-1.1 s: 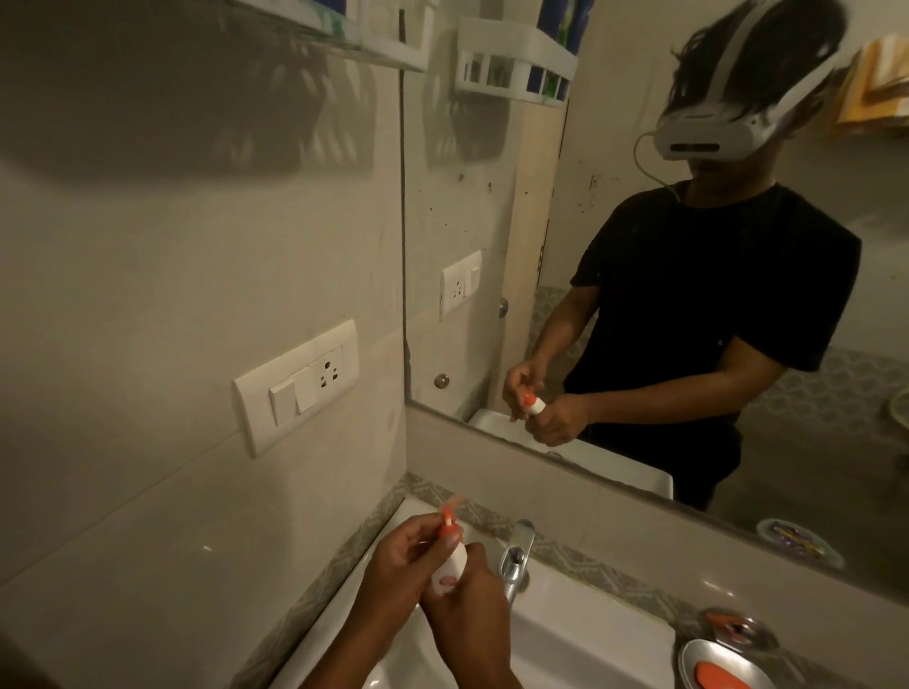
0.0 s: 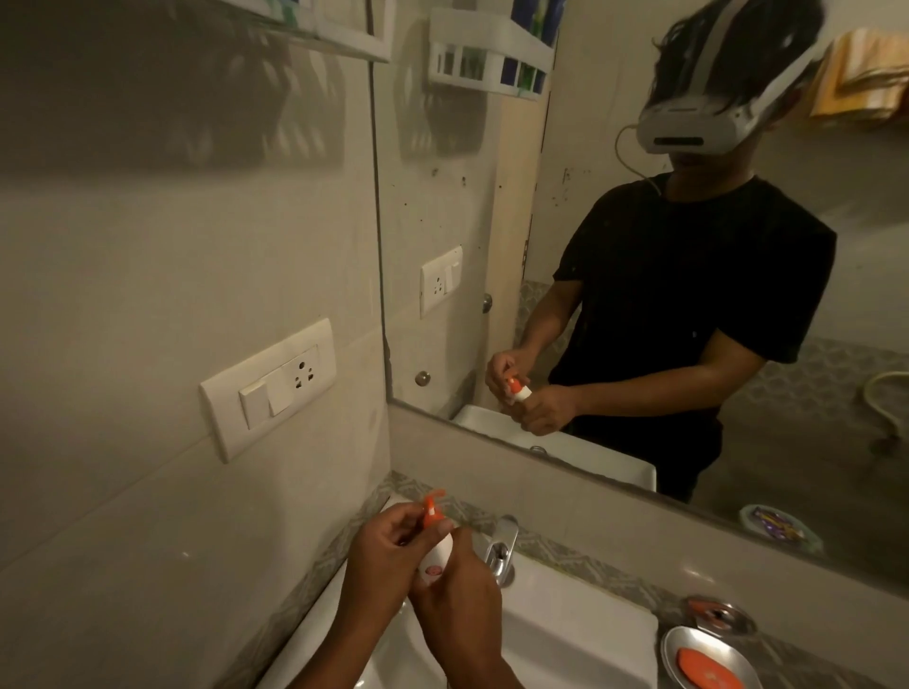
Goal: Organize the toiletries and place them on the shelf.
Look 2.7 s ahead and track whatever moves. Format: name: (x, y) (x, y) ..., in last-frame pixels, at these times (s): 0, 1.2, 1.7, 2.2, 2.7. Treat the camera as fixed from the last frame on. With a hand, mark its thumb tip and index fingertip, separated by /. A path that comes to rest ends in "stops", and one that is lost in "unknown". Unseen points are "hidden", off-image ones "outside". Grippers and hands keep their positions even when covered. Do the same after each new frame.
small white bottle with orange pump: (435, 550) (446, 397) outside outside outside
left hand: (447, 526)/(444, 515) (390, 366)/(407, 347) (107, 175)/(144, 166) outside outside
right hand: (418, 566)/(432, 539) (436, 400)/(430, 371) outside outside outside

